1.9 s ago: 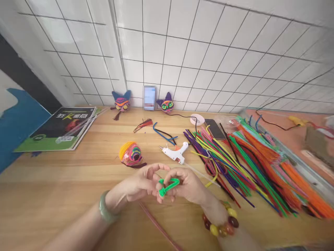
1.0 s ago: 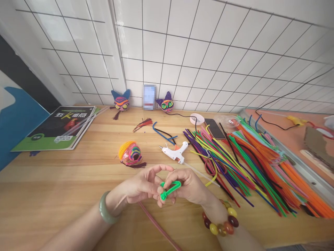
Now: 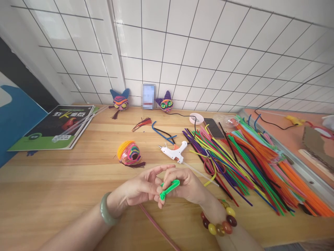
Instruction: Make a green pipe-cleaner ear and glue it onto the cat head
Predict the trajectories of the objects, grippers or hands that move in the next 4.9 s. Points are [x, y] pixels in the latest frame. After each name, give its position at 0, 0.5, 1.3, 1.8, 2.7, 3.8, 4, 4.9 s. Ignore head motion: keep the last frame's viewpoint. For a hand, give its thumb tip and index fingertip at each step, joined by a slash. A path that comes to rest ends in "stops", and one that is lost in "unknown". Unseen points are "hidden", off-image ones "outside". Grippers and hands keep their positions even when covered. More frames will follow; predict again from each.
green pipe-cleaner ear: [169, 188] [170, 168] [165, 164] [164, 163] [165, 163] [165, 169] [164, 169] [162, 166]
left hand: [162, 193]/[173, 167] [162, 168]/[166, 160] [162, 165]/[164, 168] [163, 168]/[165, 167] [163, 167]/[164, 171] [164, 167]/[163, 172] [164, 167]/[162, 172] [160, 164]/[160, 170]
right hand: [166, 197]/[165, 192] [167, 173]/[165, 173] [167, 167]/[166, 160] [166, 169]/[169, 152] [165, 169]/[164, 168] [168, 163]/[165, 163] [169, 164]/[166, 166] [166, 171]/[167, 176]

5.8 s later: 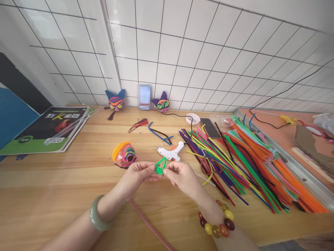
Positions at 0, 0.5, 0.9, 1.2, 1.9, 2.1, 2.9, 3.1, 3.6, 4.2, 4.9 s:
green pipe-cleaner ear: [161, 167] [161, 166] [159, 167] [158, 167] [158, 170] [158, 174] [160, 192] [159, 192] [160, 186] [163, 168] [157, 165]
left hand: [156, 167]/[161, 167] [158, 170]/[161, 167] [155, 166]/[158, 167] [154, 165]/[157, 166] [154, 167]/[156, 169] [157, 170]/[158, 172] [160, 186]/[161, 189] [160, 188]/[161, 190] [160, 180]/[164, 178] [161, 173]/[164, 170] [156, 165]/[158, 164]
right hand: [163, 171]/[166, 175] [164, 170]/[167, 176] [162, 172]/[163, 176] [161, 174]/[161, 177] [161, 177]/[158, 179] [161, 181]/[156, 184] [159, 194]/[159, 182] [159, 196]/[156, 187] [159, 187]/[157, 182] [162, 168]/[163, 169] [164, 171]/[157, 168]

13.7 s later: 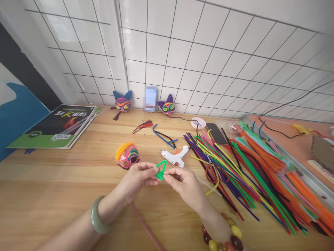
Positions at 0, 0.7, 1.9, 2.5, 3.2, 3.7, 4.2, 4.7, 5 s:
green pipe-cleaner ear: [161, 171] [161, 175] [163, 182] [163, 183] [166, 179] [165, 172] stops
left hand: [160, 169]/[161, 170] [159, 173]/[160, 175] [162, 178]/[162, 180] [162, 180]/[163, 182] [163, 176]/[169, 177] [161, 178]/[168, 170] [161, 172]/[163, 171] [163, 174]/[167, 169] [164, 174]/[168, 170]
right hand: [165, 175]/[162, 177] [164, 182]/[163, 183] [163, 187]/[161, 190] [164, 188]/[164, 190] [163, 184]/[164, 179] [166, 174]/[166, 172] [164, 174]/[164, 168] [164, 173]/[164, 169] [163, 174]/[162, 172]

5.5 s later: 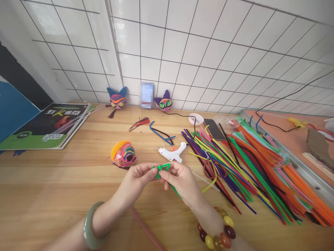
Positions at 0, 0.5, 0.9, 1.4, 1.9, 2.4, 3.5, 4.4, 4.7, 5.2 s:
green pipe-cleaner ear: [163, 168] [163, 167] [162, 170] [162, 170] [155, 167] [157, 168] [156, 171] [155, 172] [155, 173] [156, 178]
left hand: [160, 170]/[164, 168] [161, 170]/[161, 166] [162, 170]/[158, 172] [161, 170]/[159, 172] [154, 162]/[154, 166] [156, 164]/[155, 168] [154, 166]/[155, 168] [154, 166]/[153, 172] [153, 166]/[153, 172] [156, 171]/[155, 177]
right hand: [161, 172]/[160, 170] [161, 171]/[161, 170] [159, 173]/[159, 172] [158, 175]/[158, 173] [159, 171]/[160, 173] [159, 172]/[157, 180] [159, 174]/[158, 177] [159, 176]/[157, 180] [158, 178]/[157, 181] [158, 185]/[158, 186]

